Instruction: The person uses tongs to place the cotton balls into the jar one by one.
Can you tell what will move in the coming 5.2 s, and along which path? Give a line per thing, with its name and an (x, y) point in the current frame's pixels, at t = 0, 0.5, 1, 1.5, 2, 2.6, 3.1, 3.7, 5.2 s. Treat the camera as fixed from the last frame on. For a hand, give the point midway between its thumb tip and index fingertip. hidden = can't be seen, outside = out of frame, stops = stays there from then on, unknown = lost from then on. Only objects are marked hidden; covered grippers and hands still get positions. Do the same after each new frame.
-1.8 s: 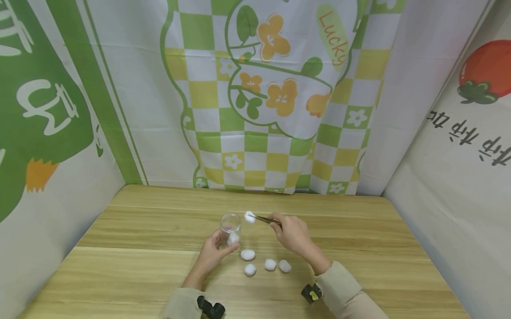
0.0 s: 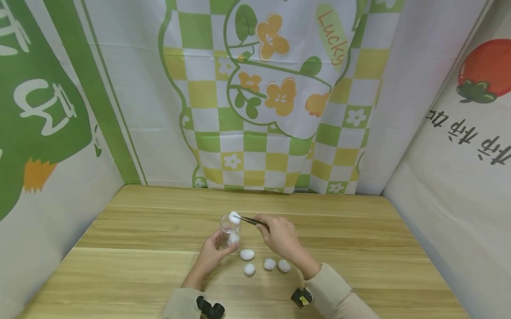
metal tongs: (252, 221) (249, 224) (252, 226) (255, 225) (259, 227) (266, 231) (275, 235) (286, 240) (299, 255)
right hand: (248, 221) (246, 223) (249, 226) (251, 225) (257, 227) (263, 231) (272, 235) (283, 238) (293, 252)

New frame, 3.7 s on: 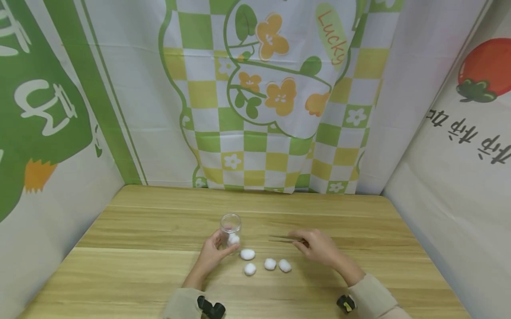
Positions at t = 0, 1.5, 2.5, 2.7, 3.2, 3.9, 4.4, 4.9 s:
metal tongs: (287, 239) (299, 254) (300, 260) (300, 261) (298, 261) (299, 253) (298, 249) (296, 246)
white cotton ball: (285, 266) (285, 266) (285, 266) (285, 266) (285, 267) (285, 258) (283, 254) (281, 249)
right hand: (283, 237) (294, 252) (294, 258) (293, 259) (292, 259) (294, 252) (293, 248) (291, 244)

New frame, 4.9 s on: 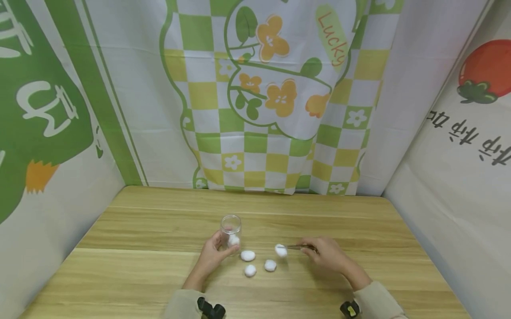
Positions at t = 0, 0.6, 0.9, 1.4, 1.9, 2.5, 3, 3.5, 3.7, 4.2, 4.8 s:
metal tongs: (296, 247) (290, 238) (288, 236) (283, 230) (278, 225) (269, 221) (264, 218) (259, 218) (257, 217) (254, 218) (249, 223)
white cotton ball: (281, 251) (275, 241) (273, 239) (268, 231) (262, 226) (253, 222) (248, 219) (243, 219) (242, 218) (238, 218) (232, 223)
right hand: (291, 245) (286, 239) (284, 237) (280, 231) (274, 227) (266, 223) (262, 221) (257, 220) (256, 220) (251, 220) (246, 224)

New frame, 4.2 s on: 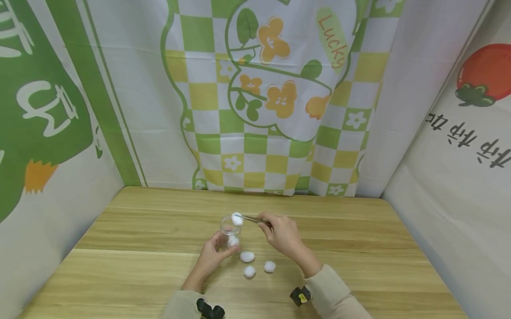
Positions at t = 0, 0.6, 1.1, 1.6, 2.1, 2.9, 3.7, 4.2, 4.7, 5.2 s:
metal tongs: (253, 219) (248, 224) (249, 221) (255, 221) (259, 223) (267, 229) (271, 235) (276, 239) (279, 245) (282, 254)
white cotton ball: (237, 219) (232, 224) (230, 236) (230, 236) (230, 236) hidden hidden hidden hidden hidden
right hand: (251, 221) (246, 225) (249, 223) (252, 223) (256, 226) (263, 230) (268, 237) (271, 241) (276, 246) (279, 253)

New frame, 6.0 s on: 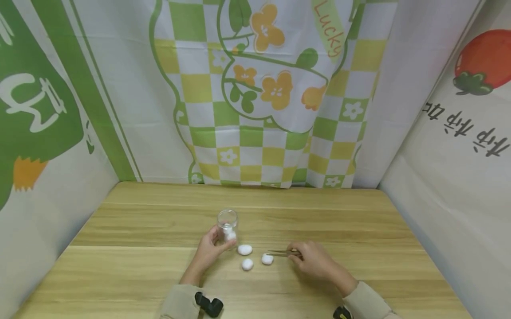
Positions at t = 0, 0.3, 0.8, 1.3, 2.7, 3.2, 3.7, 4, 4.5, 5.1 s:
metal tongs: (283, 253) (283, 254) (283, 255) (281, 257) (278, 248) (278, 244) (275, 237) (275, 234) (270, 228) (264, 224)
white cotton ball: (267, 259) (267, 259) (267, 259) (266, 260) (265, 250) (264, 245) (262, 237) (261, 234) (254, 228) (250, 223)
right hand: (280, 252) (281, 253) (279, 254) (278, 256) (275, 248) (275, 244) (274, 238) (273, 235) (268, 230) (263, 226)

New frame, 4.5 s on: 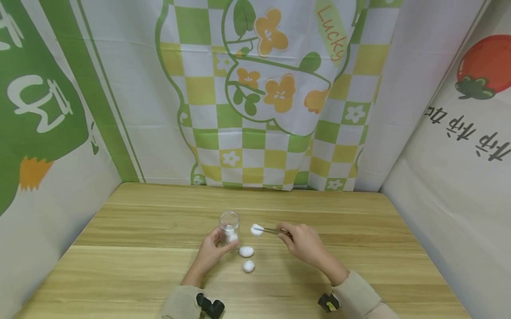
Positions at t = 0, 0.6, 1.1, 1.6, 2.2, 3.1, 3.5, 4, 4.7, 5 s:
metal tongs: (271, 230) (266, 226) (261, 223) (257, 221) (255, 221) (248, 220) (246, 220) (247, 220) (249, 220) (253, 220)
white cotton ball: (256, 229) (252, 225) (245, 221) (241, 220) (238, 219) (233, 218) (231, 219) (227, 232) stops
right hand: (270, 232) (265, 228) (260, 224) (255, 223) (252, 221) (247, 221) (245, 222) (246, 222) (248, 221) (250, 222)

